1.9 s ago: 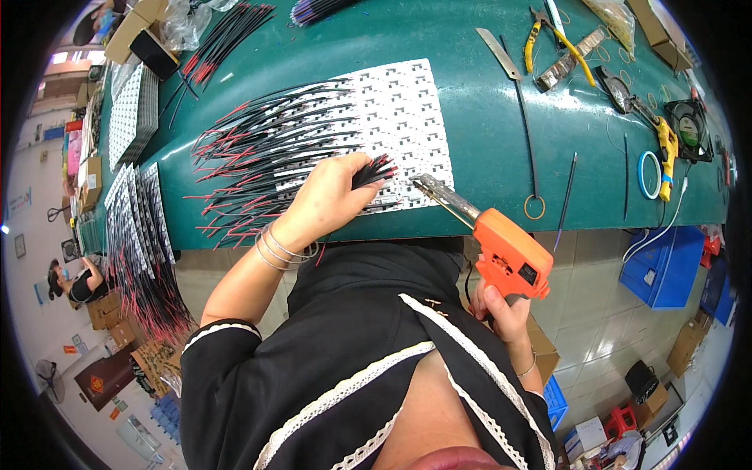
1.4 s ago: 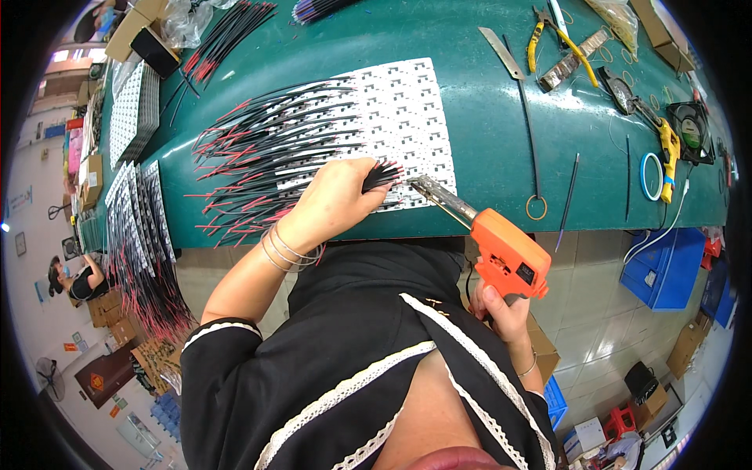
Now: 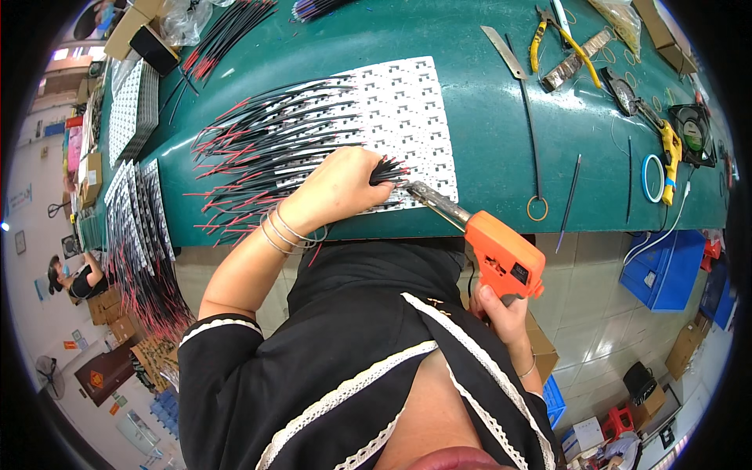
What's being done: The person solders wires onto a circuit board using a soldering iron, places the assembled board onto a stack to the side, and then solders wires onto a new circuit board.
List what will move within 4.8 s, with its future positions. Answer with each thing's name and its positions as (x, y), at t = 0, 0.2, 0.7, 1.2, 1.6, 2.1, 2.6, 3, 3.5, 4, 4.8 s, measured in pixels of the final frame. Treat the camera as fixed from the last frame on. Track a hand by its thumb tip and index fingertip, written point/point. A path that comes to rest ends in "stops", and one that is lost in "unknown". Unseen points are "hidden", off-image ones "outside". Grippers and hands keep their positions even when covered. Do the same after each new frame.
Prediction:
orange soldering gun: (495, 247) (506, 247) (504, 236) (501, 230) (493, 229) (502, 228) (492, 226) (501, 228) (496, 231) (508, 229) (504, 215)
bunch of black and red wires: (384, 173) (385, 173) (368, 156) (372, 160) (376, 161) (377, 160) (377, 160) (377, 159) (382, 163) (374, 161) (364, 155)
left hand: (386, 187)/(372, 178) (387, 187)/(375, 178) (380, 173)/(373, 163) (383, 169)/(370, 168) (384, 170)/(367, 169) (385, 170)/(367, 167) (385, 170)/(368, 167) (386, 170)/(368, 167) (388, 172)/(374, 168) (381, 171)/(372, 164) (374, 162)/(368, 152)
right hand: (481, 288)/(479, 275) (489, 289)/(484, 262) (489, 282)/(484, 248) (485, 277)/(481, 244) (481, 272)/(477, 255) (486, 272)/(481, 250) (481, 268)/(479, 272) (488, 272)/(482, 249) (483, 274)/(480, 259) (491, 273)/(484, 242) (489, 262)/(485, 230)

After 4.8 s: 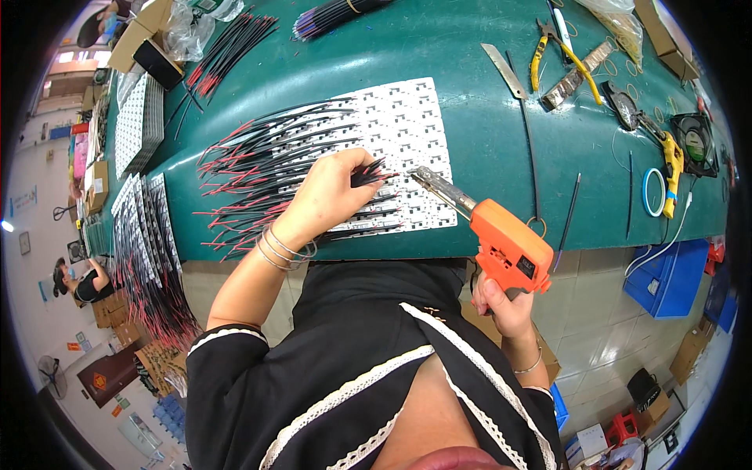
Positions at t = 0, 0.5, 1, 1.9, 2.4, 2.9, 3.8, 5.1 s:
orange soldering gun: (502, 236) (502, 235) (491, 235) (489, 237) (490, 233) (505, 230) (525, 206) (509, 215)
bunch of black and red wires: (365, 176) (363, 180) (372, 177) (377, 176) (379, 181) (375, 185) (280, 15) (353, 151)
left hand: (375, 184)/(369, 174) (378, 186)/(371, 175) (380, 181)/(373, 173) (382, 183)/(373, 175) (380, 186)/(375, 177) (380, 190)/(373, 178) outside (361, 163)/(350, 156)
right hand: (486, 282)/(483, 250) (486, 282)/(483, 252) (480, 279)/(476, 270) (478, 280)/(475, 269) (480, 275)/(476, 274) (491, 275)/(485, 252) (506, 246)/(503, 223) (488, 262)/(489, 227)

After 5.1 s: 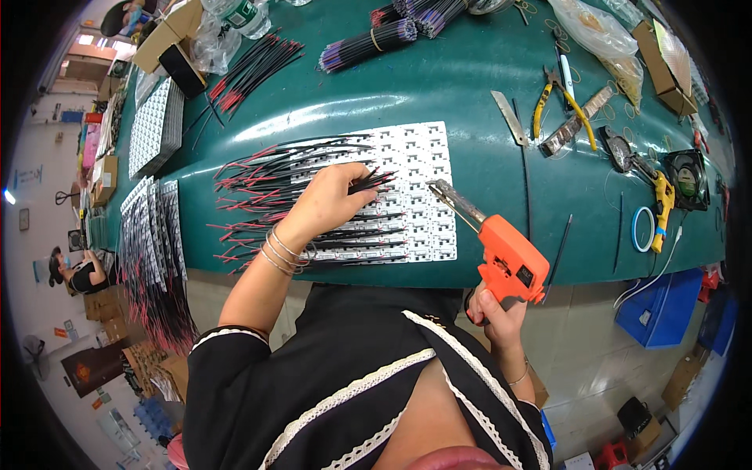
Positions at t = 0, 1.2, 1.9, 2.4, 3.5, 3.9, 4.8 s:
orange soldering gun: (504, 250) (492, 254) (494, 256) (503, 248) (488, 239) (493, 240) (507, 226)
bunch of black and red wires: (367, 183) (387, 191) (391, 189) (379, 174) (382, 181) (384, 176) (370, 167)
left hand: (373, 195)/(363, 187) (392, 199)/(377, 196) (392, 197)/(381, 193) (388, 180)/(380, 171) (384, 189)/(380, 183) (386, 185)/(383, 179) (382, 170)/(379, 163)
right hand: (483, 292)/(485, 260) (475, 293)/(473, 277) (478, 295)/(473, 279) (487, 288)/(482, 262) (473, 277)/(471, 266) (478, 280)/(474, 263) (491, 265)/(485, 255)

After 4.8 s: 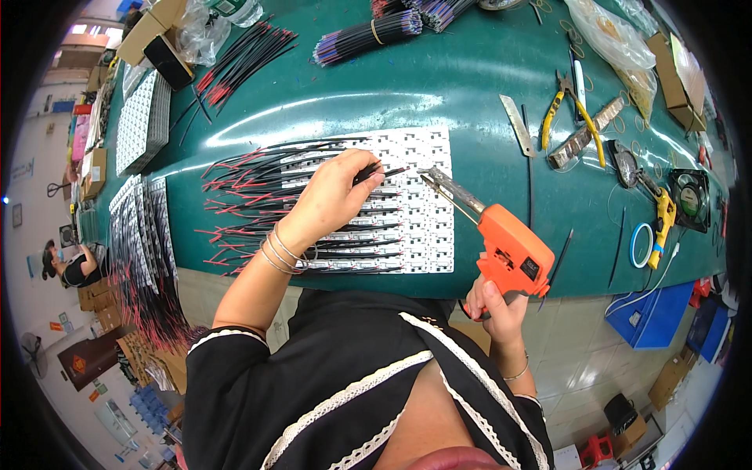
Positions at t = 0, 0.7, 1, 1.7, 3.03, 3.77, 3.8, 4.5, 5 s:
orange soldering gun: (506, 241) (495, 236) (490, 235) (492, 237) (499, 240) (508, 224) (506, 223) (486, 219) (493, 223)
bunch of black and red wires: (367, 173) (371, 175) (373, 177) (375, 176) (378, 174) (362, 153) (364, 153) (373, 162) (372, 161)
left hand: (380, 176)/(376, 168) (385, 179)/(375, 173) (384, 179)/(374, 174) (384, 180)/(376, 173) (385, 181)/(380, 174) (375, 157)/(373, 147) (377, 157)/(375, 148) (382, 164)/(378, 156) (382, 165)/(380, 156)
right hand: (488, 280)/(483, 268) (477, 279)/(476, 252) (474, 277)/(471, 259) (476, 278)/(473, 261) (481, 279)/(477, 261) (489, 267)/(486, 237) (487, 266)/(483, 237) (470, 261)/(469, 252) (478, 263)/(473, 243)

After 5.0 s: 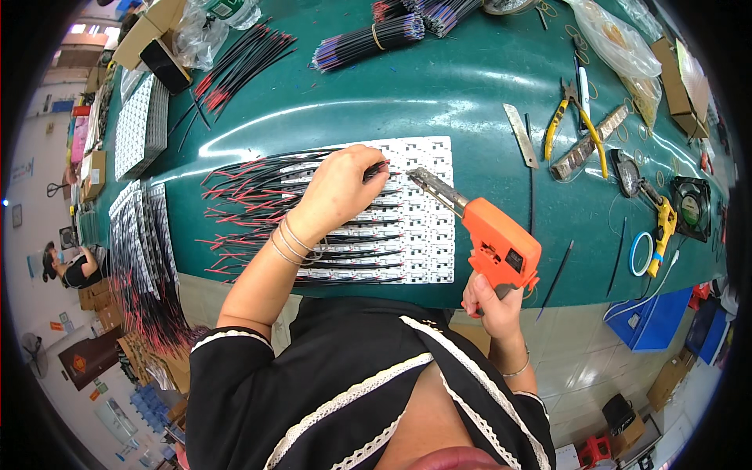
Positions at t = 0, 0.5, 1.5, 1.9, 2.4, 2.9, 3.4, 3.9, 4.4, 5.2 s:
orange soldering gun: (493, 235) (488, 233) (507, 224) (506, 223) (507, 223) (507, 221) (502, 215) (489, 214) (495, 216) (511, 208)
bunch of black and red wires: (372, 170) (375, 169) (359, 170) (364, 178) (371, 183) (361, 170) (370, 149) stops
left hand: (382, 174)/(380, 165) (384, 176)/(380, 169) (369, 175)/(363, 165) (370, 184)/(366, 172) (369, 191)/(364, 182) (368, 177)/(362, 167) (383, 157)/(373, 150) (386, 160)/(377, 154) stops
right hand: (478, 274)/(473, 254) (473, 273)/(471, 267) (489, 267)/(484, 240) (488, 265)/(484, 245) (489, 265)/(485, 238) (489, 265)/(485, 240) (483, 258)/(479, 234) (472, 256)/(471, 244) (477, 260)/(474, 242) (493, 250)/(488, 225)

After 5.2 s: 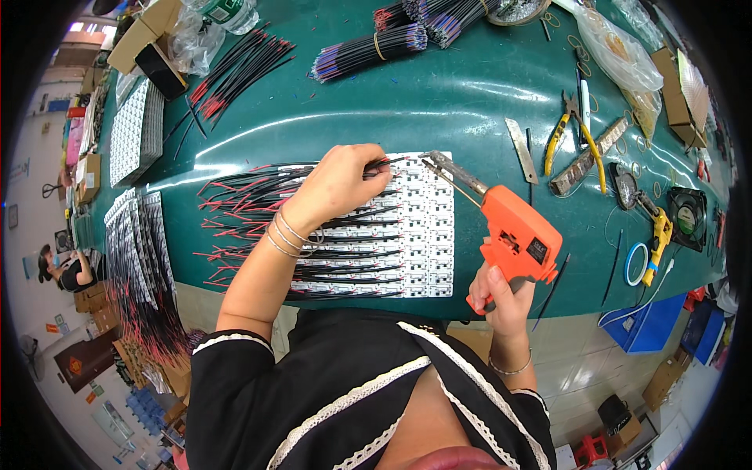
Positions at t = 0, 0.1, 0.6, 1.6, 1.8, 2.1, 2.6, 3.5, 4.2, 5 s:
orange soldering gun: (510, 224) (513, 220) (503, 214) (496, 216) (490, 215) (490, 218) (514, 226) (525, 322) (492, 337) (495, 338)
bunch of black and red wires: (375, 166) (370, 166) (364, 155) (371, 158) (372, 157) (374, 158) (356, 159) (401, 278) (406, 276) (408, 280)
left hand: (386, 173)/(380, 163) (385, 171)/(379, 162) (379, 155)/(376, 150) (383, 158)/(378, 154) (382, 161)/(379, 156) (382, 163)/(381, 157) (369, 160)/(368, 150) (409, 281)/(409, 275) stops
right hand: (492, 266)/(487, 240) (494, 263)/(488, 236) (482, 258)/(480, 230) (478, 257)/(475, 241) (474, 257)/(472, 245) (475, 258)/(472, 250) (494, 267)/(488, 241) (502, 355)/(505, 324) (474, 370)/(475, 355) (477, 371)/(478, 348)

